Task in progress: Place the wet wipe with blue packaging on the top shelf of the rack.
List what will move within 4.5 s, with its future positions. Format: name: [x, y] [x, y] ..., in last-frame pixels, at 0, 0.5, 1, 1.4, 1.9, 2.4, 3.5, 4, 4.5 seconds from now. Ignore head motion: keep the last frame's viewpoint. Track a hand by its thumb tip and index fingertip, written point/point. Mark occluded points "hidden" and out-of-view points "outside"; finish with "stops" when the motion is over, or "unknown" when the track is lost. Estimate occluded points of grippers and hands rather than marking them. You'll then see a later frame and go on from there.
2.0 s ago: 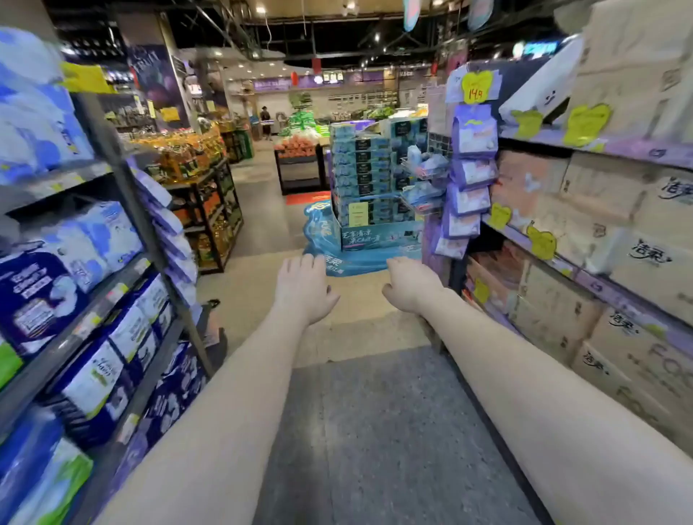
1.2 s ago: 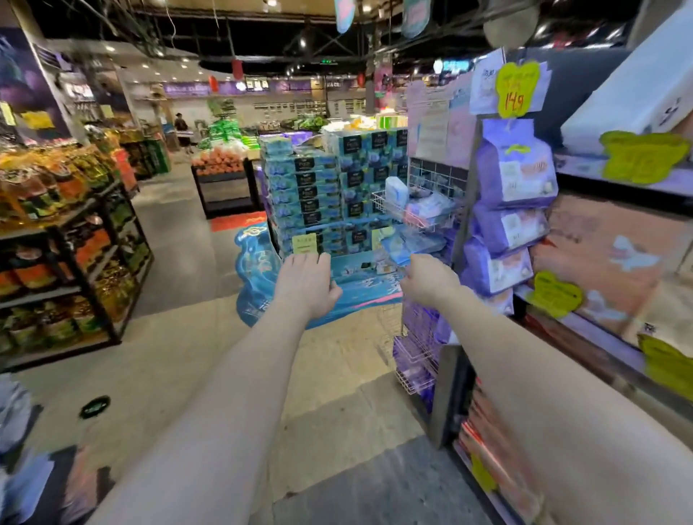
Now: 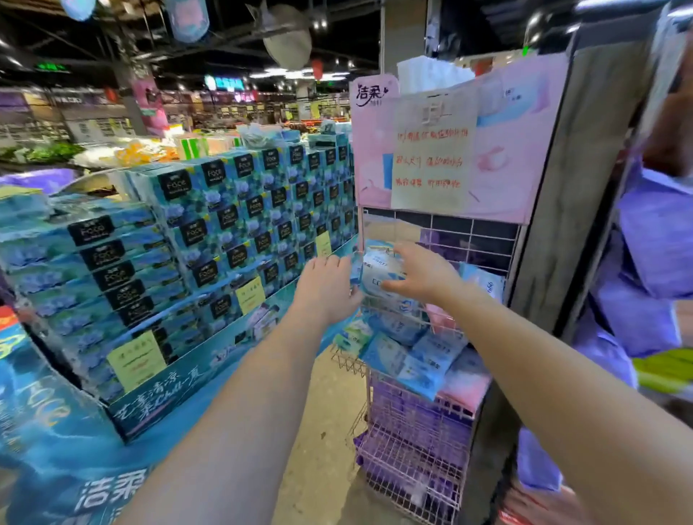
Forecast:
thick blue wet wipe pack: [380, 271] [380, 271] [400, 276] [416, 273] [429, 272] [428, 273] [424, 263] [435, 263] [460, 255]
thick pink and blue wet wipe pack: [482, 285] [482, 285] [461, 288] [468, 289] [474, 296] [477, 300] [482, 294] [478, 295] [479, 315]
left hand: [357, 286]/[344, 269] [361, 279]/[355, 257] [384, 280]/[371, 256] [404, 267]/[403, 239] [434, 269]/[413, 242] [438, 272]/[419, 250] [436, 256]/[416, 237] [439, 262]/[425, 239] [470, 248]/[453, 225]
right hand: [380, 283]/[394, 251] [391, 290]/[409, 262] [446, 297]/[470, 272] [442, 299]/[474, 292] [465, 297]/[492, 276] [465, 299]/[499, 286] [468, 294]/[493, 271] [453, 288]/[486, 267] [465, 258]/[498, 233]

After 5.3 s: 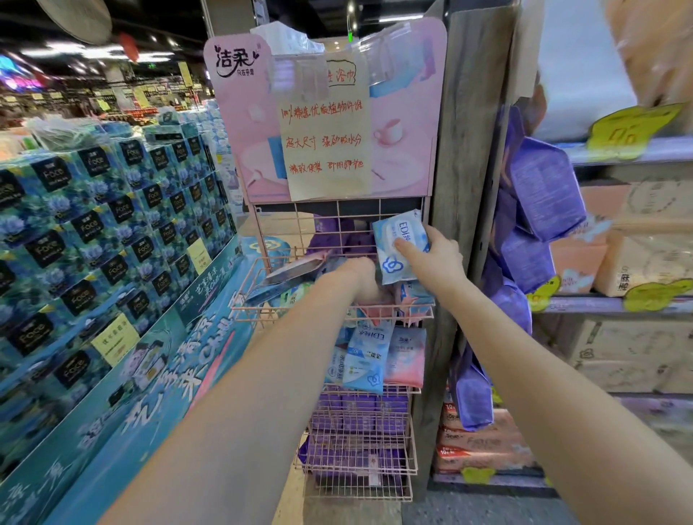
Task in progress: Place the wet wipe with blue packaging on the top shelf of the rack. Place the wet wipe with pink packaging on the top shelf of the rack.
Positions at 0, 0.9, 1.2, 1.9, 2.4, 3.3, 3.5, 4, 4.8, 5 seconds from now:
flat pink wet wipe packet: hidden [356, 277] [354, 276] [341, 270] [341, 270] [341, 270] [341, 270] [343, 269] [290, 240] [274, 243]
bunch of flat pink wet wipe packets: [297, 268] [297, 268] [297, 268] [307, 265] [295, 272] [300, 244] [296, 250] [302, 251] [286, 243] [272, 244]
left hand: [393, 296]/[378, 287] [355, 278]/[329, 275] [350, 280]/[328, 274] [299, 282]/[286, 263] [274, 282]/[268, 261] [283, 231]/[288, 240] [277, 251]/[279, 244] [284, 258]/[284, 244] [282, 250]/[288, 248] [276, 247]/[278, 233]
right hand: [394, 238]/[407, 231] [404, 245]/[411, 240] [405, 243]/[420, 233] [334, 275]/[324, 252] [299, 247]/[316, 253] [293, 260]/[303, 247] [292, 264]/[303, 244] [342, 280]/[353, 268] [283, 245]/[303, 233] [291, 252]/[290, 232]

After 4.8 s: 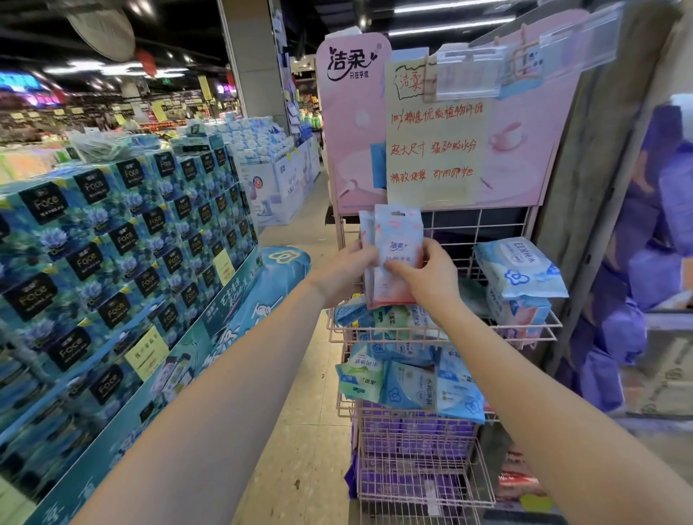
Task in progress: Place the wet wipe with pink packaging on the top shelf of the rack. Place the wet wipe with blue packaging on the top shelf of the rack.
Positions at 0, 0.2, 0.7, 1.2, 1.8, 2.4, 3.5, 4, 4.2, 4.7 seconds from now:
flat pink wet wipe packet: [397, 254] [377, 258] [344, 261] [338, 256] [340, 243] [362, 260] stops
bunch of flat pink wet wipe packets: [369, 257] [352, 258] [326, 244] [318, 235] [315, 220] [348, 244] [347, 268] [346, 260] hidden hidden
flat blue wet wipe packet: [353, 313] [353, 313] [353, 313] [358, 303] [403, 258] [393, 273] [409, 262] [420, 263] [424, 268] [427, 274]
flat green and blue wet wipe packet: [398, 319] [398, 319] [398, 319] [398, 319] [398, 319] [398, 319] [398, 319] [398, 319] [396, 313] [391, 296]
left hand: [382, 265]/[381, 262] [376, 262]/[368, 246] [340, 262]/[339, 244] [333, 255]/[331, 244] [337, 244]/[337, 234] [362, 247]/[351, 244] [363, 282]/[346, 263] [375, 278]/[350, 281] [406, 307]/[370, 316] [415, 321]/[379, 300]
right hand: [386, 260]/[404, 247] [391, 268]/[385, 245] [362, 285]/[393, 299] [366, 300]/[385, 285] [413, 259]/[414, 242] [403, 263]/[401, 244] [418, 253]/[423, 235] [429, 250]/[433, 229] [433, 254]/[434, 232] [436, 257]/[437, 234]

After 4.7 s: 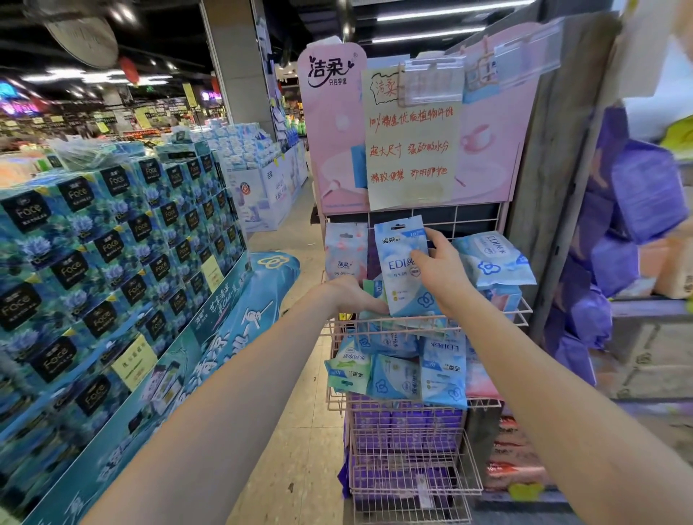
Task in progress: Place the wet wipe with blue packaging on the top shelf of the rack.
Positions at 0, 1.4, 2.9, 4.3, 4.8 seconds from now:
flat blue wet wipe packet: [406, 267] [416, 276] [430, 251] [447, 232] [436, 249]
flat blue wet wipe packet: hidden [385, 235] [356, 255] [367, 232] [377, 285]
flat green and blue wet wipe packet: [375, 290] [377, 283] [400, 252] [416, 229] [403, 246]
left hand: [397, 311]/[363, 295] [395, 242]/[386, 242] [348, 242]/[340, 227] [361, 226]/[355, 222] [374, 274]/[369, 262]
right hand: [415, 251]/[415, 230] [401, 285]/[403, 265] [415, 256]/[410, 239] [434, 231]/[428, 212] [422, 250]/[422, 232]

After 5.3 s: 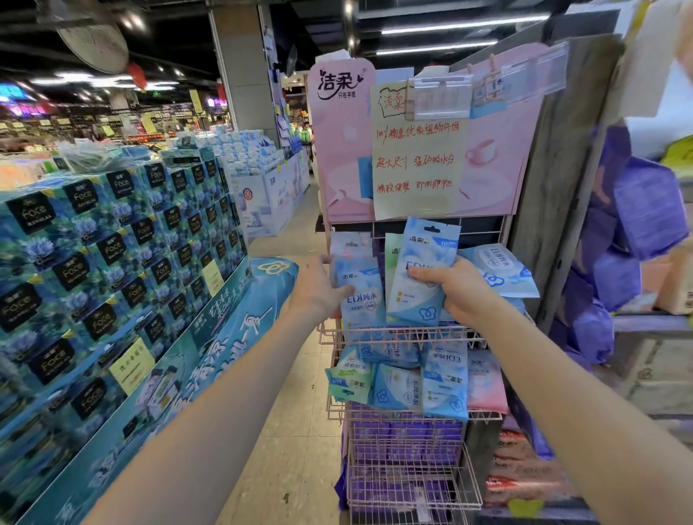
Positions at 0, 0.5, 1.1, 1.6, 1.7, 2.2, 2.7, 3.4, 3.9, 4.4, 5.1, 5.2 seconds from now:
flat blue wet wipe packet: [421, 272] [410, 268] [366, 246] [363, 247] [362, 246] [356, 234] [364, 237] [413, 259] [417, 276] [420, 244] [441, 257] [441, 264]
flat blue wet wipe packet: [361, 301] [363, 314] [363, 314] [363, 314] [363, 314] [363, 314] [363, 314] [363, 314] [361, 298] [368, 278] [399, 256] [403, 257]
flat green and blue wet wipe packet: [393, 271] [381, 258] [333, 238] [327, 242] [325, 242] [319, 228] [330, 232] [389, 248] [397, 310] stops
flat green wet wipe packet: hidden hidden [406, 302] [414, 306] [413, 301] [402, 266] [398, 268] hidden hidden hidden hidden hidden
left hand: [355, 288]/[331, 263] [402, 282]/[382, 265] [361, 271]/[341, 245] [355, 273]/[338, 250] [355, 272]/[338, 250] [350, 260]/[333, 239] [361, 263]/[342, 242] [383, 277]/[352, 269] [359, 303]/[331, 283] [366, 283]/[356, 266] [395, 257]/[388, 243] [398, 258]/[392, 244]
right hand: [408, 273]/[410, 258] [399, 276]/[391, 256] [408, 299]/[405, 283] [417, 303]/[412, 289] [414, 301]/[412, 279] [397, 257]/[415, 251] [414, 243]/[415, 234] [414, 264]/[426, 254] [413, 279]/[426, 271] [422, 248]/[434, 232] [446, 253]/[445, 234] [446, 261]/[451, 247]

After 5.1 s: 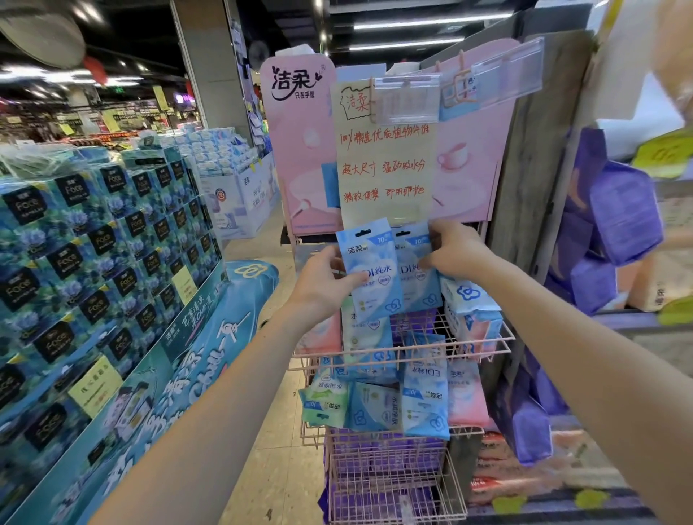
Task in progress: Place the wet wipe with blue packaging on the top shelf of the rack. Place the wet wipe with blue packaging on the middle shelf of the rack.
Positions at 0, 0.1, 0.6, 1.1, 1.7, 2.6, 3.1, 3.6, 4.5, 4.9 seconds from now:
flat blue wet wipe packet: [370, 271] [375, 271] [410, 273] [413, 293] [419, 317] stops
flat blue wet wipe packet: [375, 408] [375, 408] [375, 408] [375, 408] [375, 408] [388, 407] [396, 411] [413, 417] [379, 423] [395, 443]
flat blue wet wipe packet: [424, 390] [424, 390] [424, 390] [424, 390] [424, 390] [428, 380] [428, 380] [422, 375] [427, 399] [447, 422]
left hand: [366, 272]/[358, 257] [370, 273]/[363, 257] [403, 272]/[396, 257] [404, 284]/[379, 253] [409, 323]/[401, 308] [418, 411]/[409, 408] [416, 397]/[399, 386] [406, 394]/[399, 388] [388, 423]/[375, 415] [400, 444]/[389, 419]
right hand: [421, 265]/[419, 244] [421, 274]/[426, 258] [433, 246]/[429, 240] [430, 277]/[423, 250] [431, 329]/[418, 305] [445, 398]/[455, 396] [433, 415]/[441, 422] [438, 431]/[433, 395] [423, 410]/[433, 403] [455, 445]/[451, 423]

